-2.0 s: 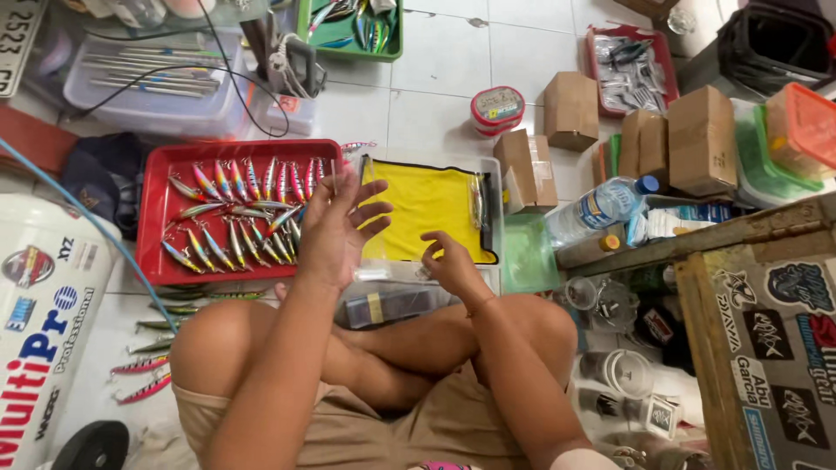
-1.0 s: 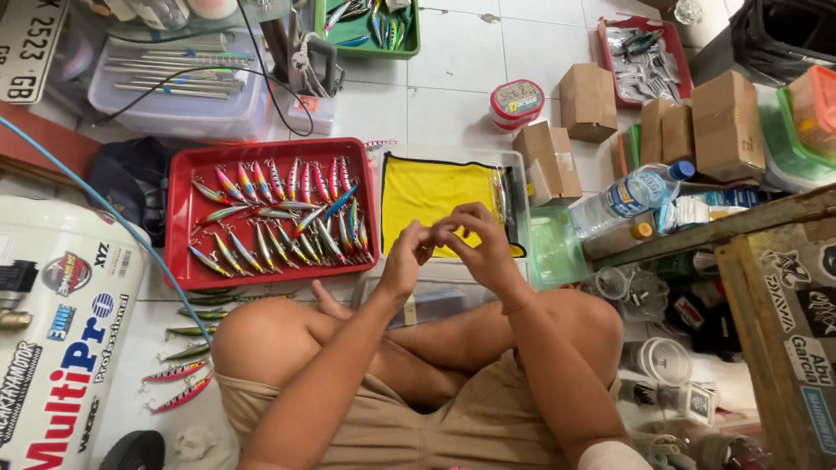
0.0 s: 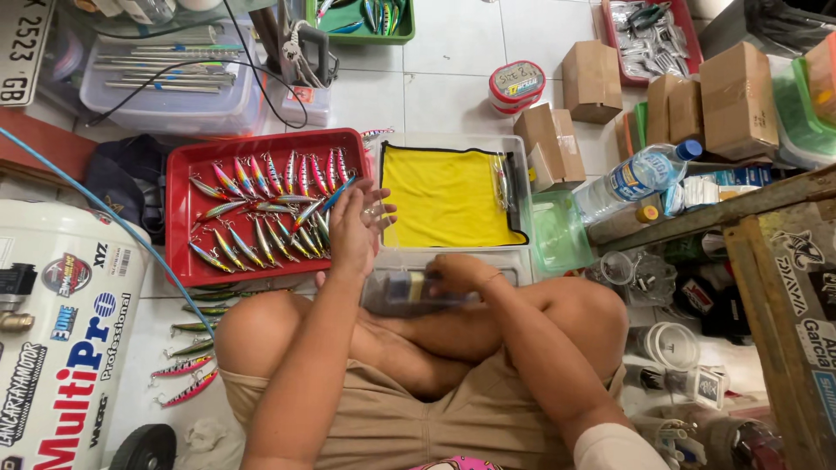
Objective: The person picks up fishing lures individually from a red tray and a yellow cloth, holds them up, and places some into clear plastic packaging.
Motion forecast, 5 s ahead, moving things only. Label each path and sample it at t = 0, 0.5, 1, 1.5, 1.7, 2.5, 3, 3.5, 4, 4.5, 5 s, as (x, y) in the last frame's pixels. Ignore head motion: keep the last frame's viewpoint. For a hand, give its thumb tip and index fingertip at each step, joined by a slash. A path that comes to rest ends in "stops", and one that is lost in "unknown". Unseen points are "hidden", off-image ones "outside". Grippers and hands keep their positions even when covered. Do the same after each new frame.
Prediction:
clear plastic sleeve: (370, 213) (371, 205) (378, 203) (434, 225) (431, 221) stops
banded stack of plastic sleeves: (415, 287) (413, 247) (425, 255) (445, 245) stops
left hand: (356, 192)/(368, 181) (380, 205)/(381, 180) (378, 196)/(397, 186) (428, 216)/(453, 213) (419, 209)/(452, 221) (436, 212)/(453, 205) (431, 208)/(454, 207) (433, 215)/(441, 201) (431, 215)/(444, 205) stops
right hand: (429, 294)/(426, 278) (431, 276)/(427, 240) (448, 276)/(436, 236) (432, 221)/(428, 201) (431, 217)/(423, 201) (445, 214)/(440, 195) (443, 213)/(438, 204) (442, 213)/(440, 200) (447, 213)/(444, 195) (441, 212)/(437, 201) (439, 213)/(436, 203)

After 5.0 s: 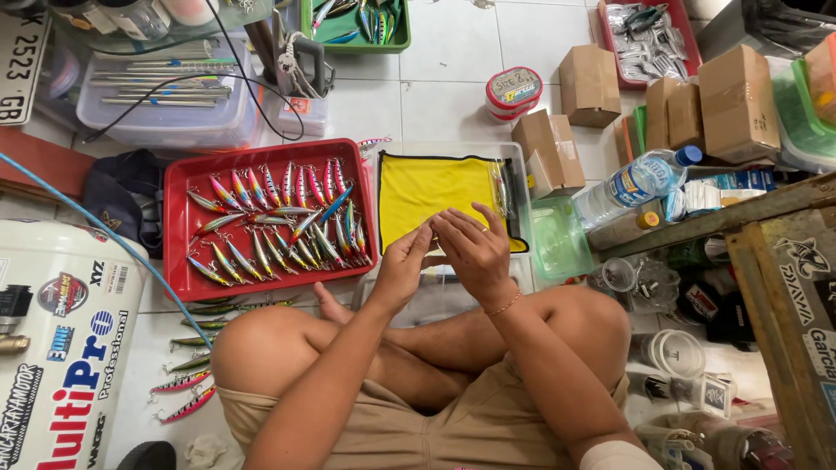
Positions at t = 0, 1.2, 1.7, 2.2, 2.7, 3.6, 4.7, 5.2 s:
clear plastic sleeve: (432, 231) (440, 236) (432, 233) (435, 234) (450, 248) (460, 246) (433, 221) (202, 160)
left hand: (429, 229)/(446, 213) (422, 217)/(428, 204) (431, 224)/(451, 219) (432, 228)/(447, 219) (445, 242)/(462, 241) (446, 253)/(449, 245) (414, 231)/(415, 215) (198, 175)/(199, 167)
right hand: (436, 227)/(432, 218) (452, 220)/(446, 211) (434, 230)/(431, 212) (437, 225)/(434, 213) (454, 248)/(441, 252) (455, 256)/(453, 261) (433, 146)/(429, 137) (333, 224)/(327, 213)

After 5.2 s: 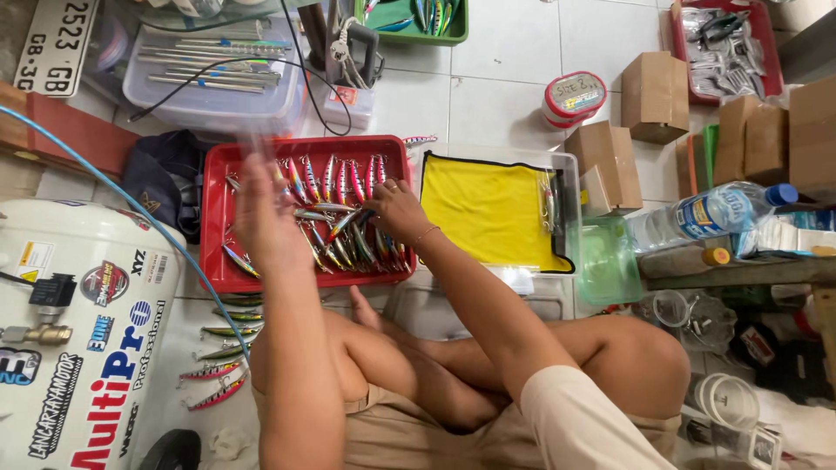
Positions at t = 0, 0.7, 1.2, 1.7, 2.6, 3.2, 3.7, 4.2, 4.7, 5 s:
clear plastic sleeve: (259, 154) (299, 144) (462, 186) (551, 300) (555, 308) (556, 307) (561, 307) (561, 309) stops
blue-backed silver lure with pink throat: (393, 193) (403, 173) (611, 154) (797, 373) (733, 356) (735, 351) (731, 348) (724, 348) (737, 350) (729, 352)
left hand: (254, 172)/(253, 160) (298, 179)/(304, 162) (454, 203)/(463, 188) (535, 306)/(548, 300) (531, 309)/(547, 304) (533, 311)/(548, 305) (535, 312)/(552, 305) (539, 315)/(562, 312) (539, 319)/(561, 319) (540, 320)/(562, 323)
right hand: (371, 221)/(367, 209) (412, 171)/(414, 158) (599, 139)/(606, 110) (750, 323)/(746, 268) (700, 329)/(716, 291) (707, 329)/(725, 288) (708, 334)/(744, 291) (708, 329)/(723, 287) (720, 331)/(741, 292) (710, 329)/(722, 289)

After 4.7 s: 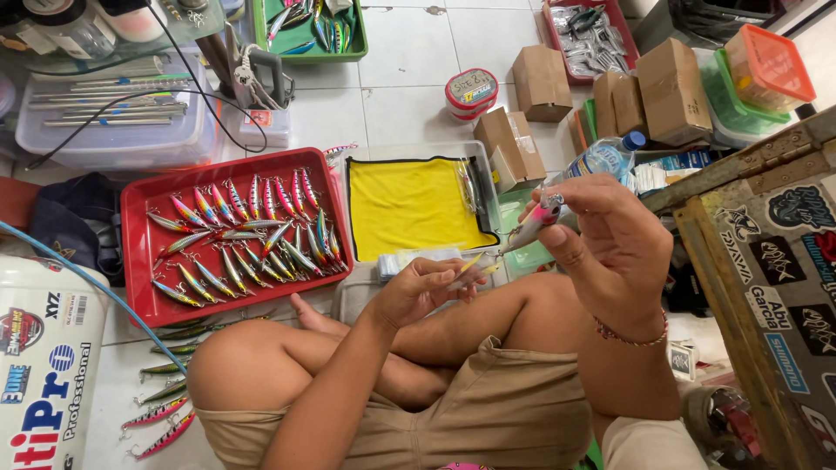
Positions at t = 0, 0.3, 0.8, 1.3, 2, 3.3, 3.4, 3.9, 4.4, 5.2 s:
clear plastic sleeve: (472, 268) (473, 268) (470, 266) (471, 264) (471, 266) (471, 266) (471, 265) (470, 264) (467, 262) (466, 251)
blue-backed silver lure with pink throat: (532, 225) (525, 226) (520, 225) (528, 232) (528, 225) (521, 227) (523, 227) (525, 221) (513, 226) (511, 217)
left hand: (452, 277)/(473, 274) (453, 277)/(474, 278) (449, 274)/(474, 270) (448, 274)/(462, 267) (451, 275)/(470, 276) (449, 275)/(467, 269) (449, 274)/(469, 271) (447, 275)/(468, 270) (445, 269)/(469, 265) (440, 259)/(466, 255)
right hand: (552, 231)/(560, 197) (543, 231)/(545, 197) (539, 230)/(537, 200) (548, 234)/(548, 203) (546, 229)/(541, 199) (535, 230)/(529, 202) (541, 228)/(535, 200) (541, 223)/(539, 195) (527, 228)/(525, 200) (537, 216)/(533, 193)

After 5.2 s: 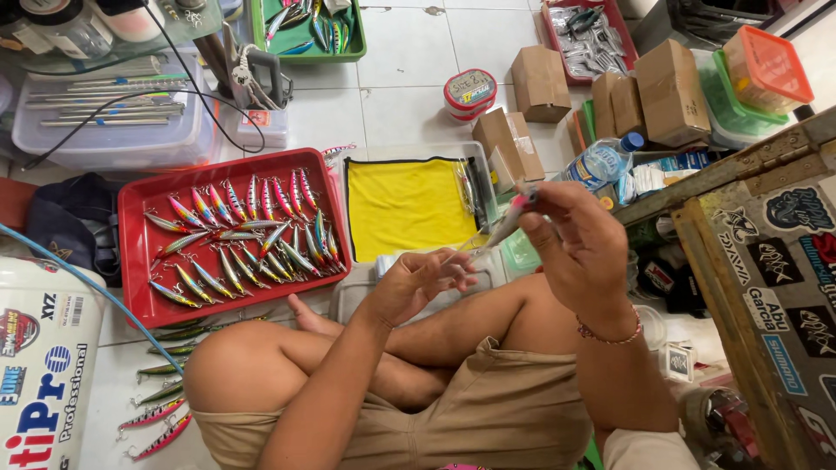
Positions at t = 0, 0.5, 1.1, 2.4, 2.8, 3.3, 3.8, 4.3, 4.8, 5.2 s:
clear plastic sleeve: (464, 252) (464, 247) (460, 238) (462, 230) (467, 224) (464, 235) (394, 221) (383, 230) (385, 236) (385, 237)
blue-backed silver lure with pink throat: (508, 219) (499, 220) (497, 214) (488, 207) (476, 215) (475, 225) (416, 227) (401, 237) (400, 241) (397, 244)
left hand: (438, 261)/(463, 256) (434, 255)/(458, 253) (425, 244)/(459, 248) (434, 248)/(451, 233) (434, 244)/(454, 229) (428, 243)/(447, 227) (349, 215)/(321, 181) (319, 218)/(322, 172) (328, 221)/(329, 183) (328, 217)/(323, 178)
right hand: (534, 218)/(530, 195) (517, 218)/(515, 194) (515, 211)/(510, 184) (498, 195)/(497, 181) (494, 190)/(504, 137) (478, 200)/(501, 178) (473, 217)/(455, 205) (452, 252)/(445, 234) (444, 260)/(453, 248) (437, 271)/(446, 255)

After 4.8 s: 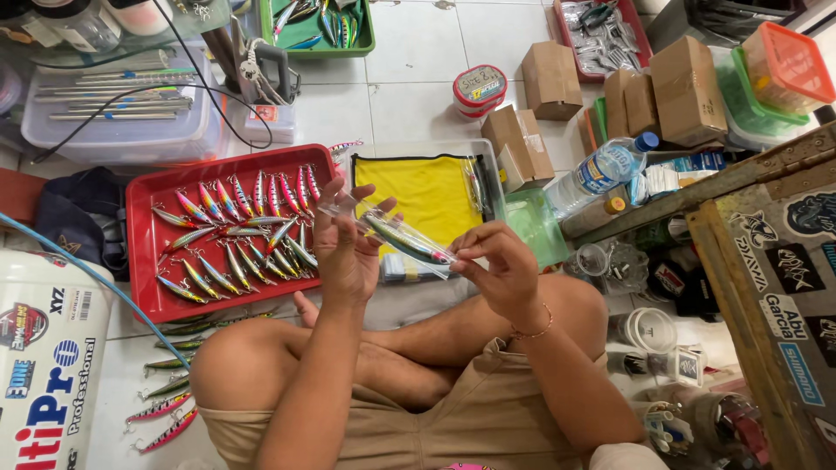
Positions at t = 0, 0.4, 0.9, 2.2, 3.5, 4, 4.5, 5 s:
clear plastic sleeve: (392, 236) (392, 237) (396, 236) (404, 238) (408, 237) (423, 214) (442, 211) (478, 179)
banded stack of plastic sleeves: (413, 268) (413, 268) (413, 268) (413, 268) (413, 268) (413, 268) (413, 268) (438, 260)
blue-backed silver lure with pink throat: (408, 242) (404, 245) (402, 241) (403, 238) (407, 235) (423, 214) (439, 215) (478, 189)
left hand: (334, 221)/(336, 181) (335, 217)/(331, 176) (325, 216)/(327, 175) (339, 215)/(349, 179) (369, 208)/(365, 189) (390, 216)/(390, 213) (413, 227)/(416, 222) (440, 264)/(428, 235)
right hand: (451, 262)/(461, 250) (445, 273)/(454, 257) (450, 269)/(448, 253) (449, 268)/(451, 251) (450, 255)/(456, 231) (462, 204)/(455, 201) (454, 212)/(453, 202) (482, 157)/(482, 154)

